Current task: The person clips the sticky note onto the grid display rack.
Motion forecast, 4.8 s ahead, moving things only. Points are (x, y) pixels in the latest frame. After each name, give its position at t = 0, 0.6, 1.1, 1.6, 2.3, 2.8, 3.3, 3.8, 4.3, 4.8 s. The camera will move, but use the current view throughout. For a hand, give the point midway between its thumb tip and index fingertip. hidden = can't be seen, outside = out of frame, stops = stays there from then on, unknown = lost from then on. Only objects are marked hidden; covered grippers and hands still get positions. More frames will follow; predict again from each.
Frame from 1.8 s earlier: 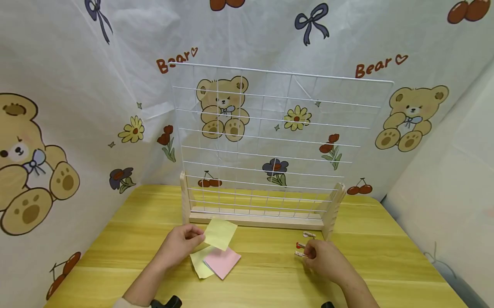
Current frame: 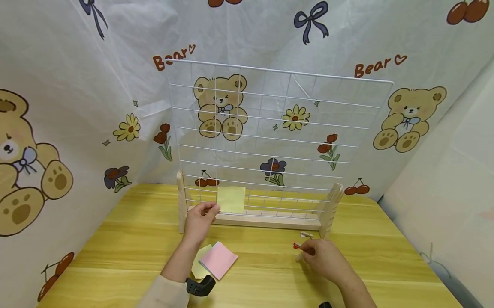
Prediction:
yellow sticky note: (231, 199) (239, 194) stops
small wooden clip with yellow decoration: (299, 256) (303, 255) (301, 256) (299, 254) (293, 253) (284, 245) (268, 230) (260, 211) (254, 193) (251, 185)
left hand: (221, 207) (229, 202) stops
right hand: (304, 256) (305, 253) (304, 255) (304, 253) (298, 251) (288, 244) (272, 231) (265, 211) (260, 193) (257, 185)

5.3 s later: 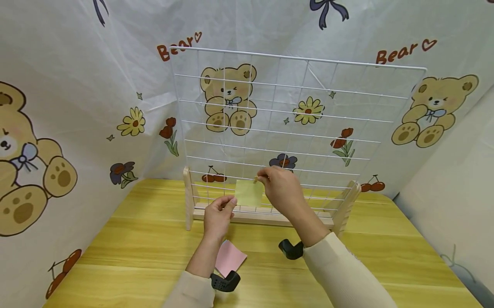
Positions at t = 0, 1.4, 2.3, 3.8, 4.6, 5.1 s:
right hand: (261, 179) (255, 179) (255, 175) (272, 196) (299, 225) (316, 228)

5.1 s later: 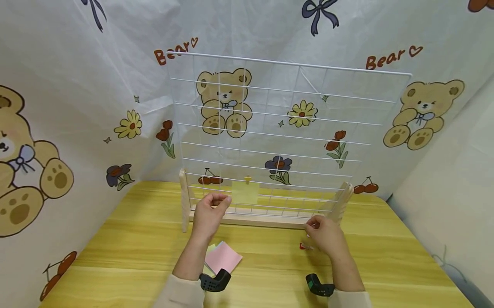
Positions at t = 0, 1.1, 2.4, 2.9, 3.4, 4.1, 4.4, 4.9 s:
left hand: (233, 199) (224, 252) (222, 258) (226, 260) (227, 261) (226, 259) (227, 259) (228, 255)
right hand: (310, 229) (321, 234) (322, 237) (326, 240) stops

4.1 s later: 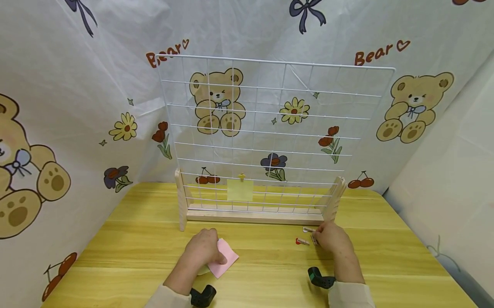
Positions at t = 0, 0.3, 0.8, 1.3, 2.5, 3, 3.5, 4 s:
pink sticky note: (222, 258) (222, 258) (222, 256) (224, 256) (227, 244) (231, 239) (238, 231) (247, 222)
left hand: (223, 255) (224, 256) (224, 251) (219, 249) (224, 236) (227, 236) (230, 230) (236, 223)

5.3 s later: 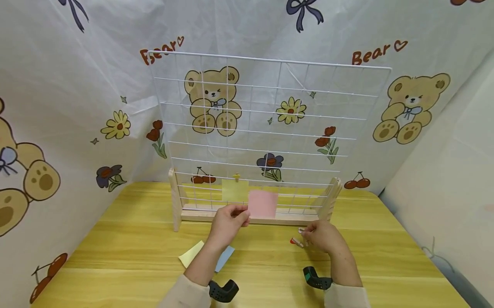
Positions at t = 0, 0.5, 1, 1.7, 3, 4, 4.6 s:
pink sticky note: (262, 204) (270, 197) (273, 194) stops
small wooden clip with green decoration: (305, 240) (305, 240) (304, 238) (298, 225) (287, 194) (278, 182) (274, 180)
left hand: (253, 212) (261, 205) (264, 203) stops
right hand: (308, 237) (308, 237) (307, 235) (302, 218) (294, 195) (285, 179) (280, 178)

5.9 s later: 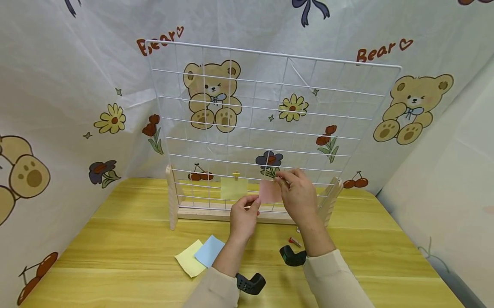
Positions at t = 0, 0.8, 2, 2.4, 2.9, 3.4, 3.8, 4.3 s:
left hand: (263, 199) (264, 200) (265, 198) (270, 198) (252, 208) (212, 244) (209, 254) (210, 255)
right hand: (279, 177) (283, 182) (293, 211) (304, 223) (301, 234) (297, 241) stops

